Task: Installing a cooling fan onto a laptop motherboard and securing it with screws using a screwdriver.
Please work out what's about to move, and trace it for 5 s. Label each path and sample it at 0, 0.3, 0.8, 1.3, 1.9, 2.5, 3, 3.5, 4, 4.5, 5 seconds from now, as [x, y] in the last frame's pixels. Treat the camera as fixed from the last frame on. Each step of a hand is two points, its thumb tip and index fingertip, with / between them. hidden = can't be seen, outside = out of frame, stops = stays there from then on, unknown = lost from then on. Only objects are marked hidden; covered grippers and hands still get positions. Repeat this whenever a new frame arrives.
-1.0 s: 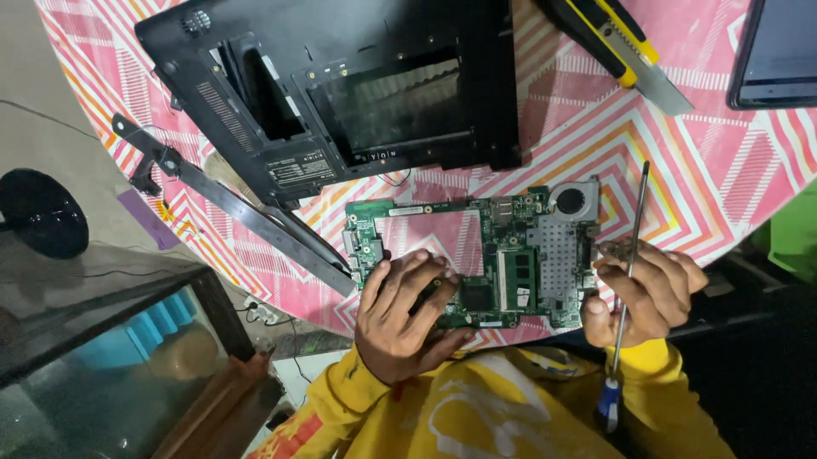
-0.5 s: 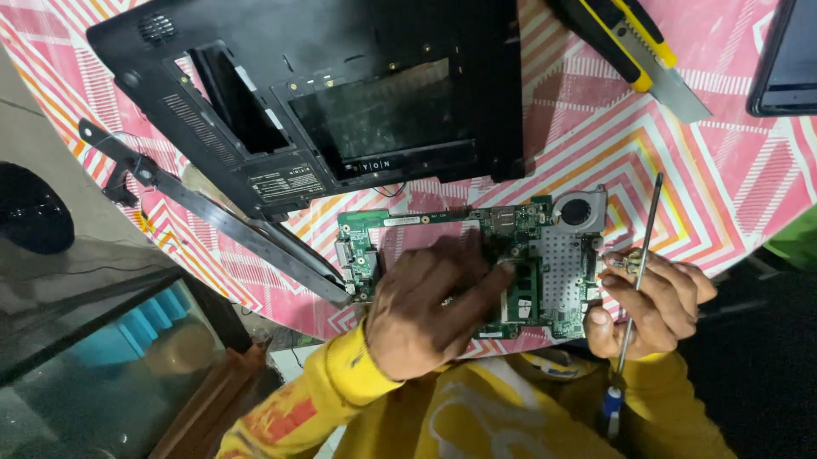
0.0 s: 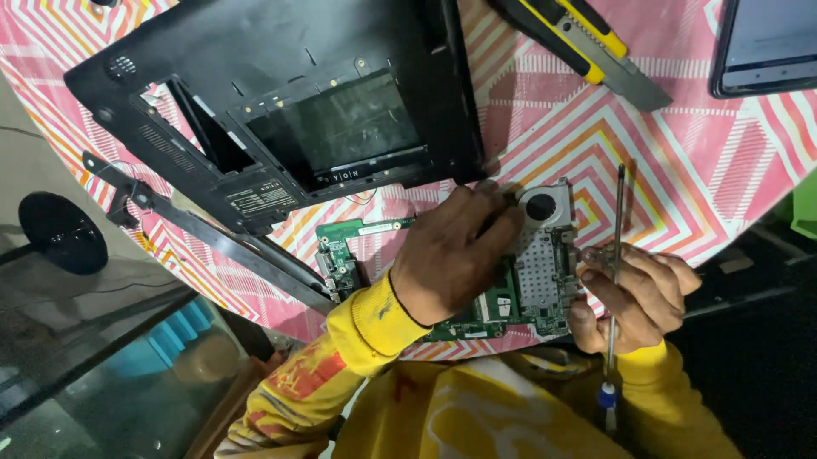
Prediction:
long screwdriver with blue and white handle: [614, 298] [616, 300] [633, 310] [617, 267] [608, 277] [602, 310] [605, 304] [609, 305] [608, 303] [605, 301] [597, 302]
left hand: [504, 225]/[523, 212] [515, 220]/[521, 214] [499, 248]/[517, 229] [581, 357]/[631, 355] [585, 400]/[597, 380] [613, 386]/[594, 382] [616, 386]/[590, 381] [616, 391]/[592, 381] [620, 389]/[598, 378] [615, 393]/[605, 382] [609, 402]/[591, 392]
right hand: [585, 307]/[583, 277] [587, 308]/[584, 279] [595, 305]/[606, 281] [582, 236]/[587, 223] [565, 237]/[573, 233] [520, 223]/[523, 209] [511, 237]/[508, 219] [531, 244]/[545, 236] [509, 236]/[515, 229] [530, 231]/[538, 220] [539, 234]/[535, 220]

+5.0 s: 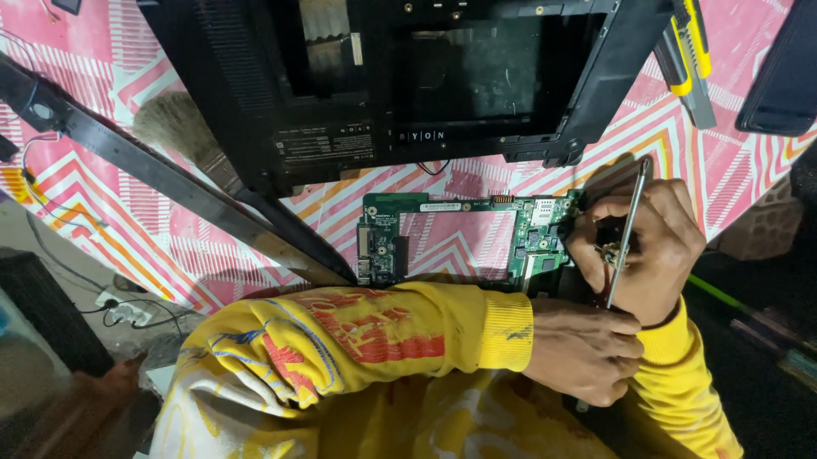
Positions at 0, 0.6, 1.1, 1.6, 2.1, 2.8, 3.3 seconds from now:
long screwdriver with blue and white handle: [611, 291] [610, 291] [607, 292] [605, 293] [579, 301] [621, 321] [671, 270]
left hand: [631, 379]/[605, 372] [630, 387]/[610, 378] [627, 383]/[609, 376] [636, 393]/[613, 380] [626, 392]/[603, 375] outside/[714, 452] [465, 305]/[443, 279]
right hand: [591, 225]/[599, 211] [595, 225]/[597, 215] [582, 215]/[582, 216] [585, 223]/[585, 221] [664, 265]/[647, 253] [592, 342]/[597, 316] [678, 308]/[676, 293]

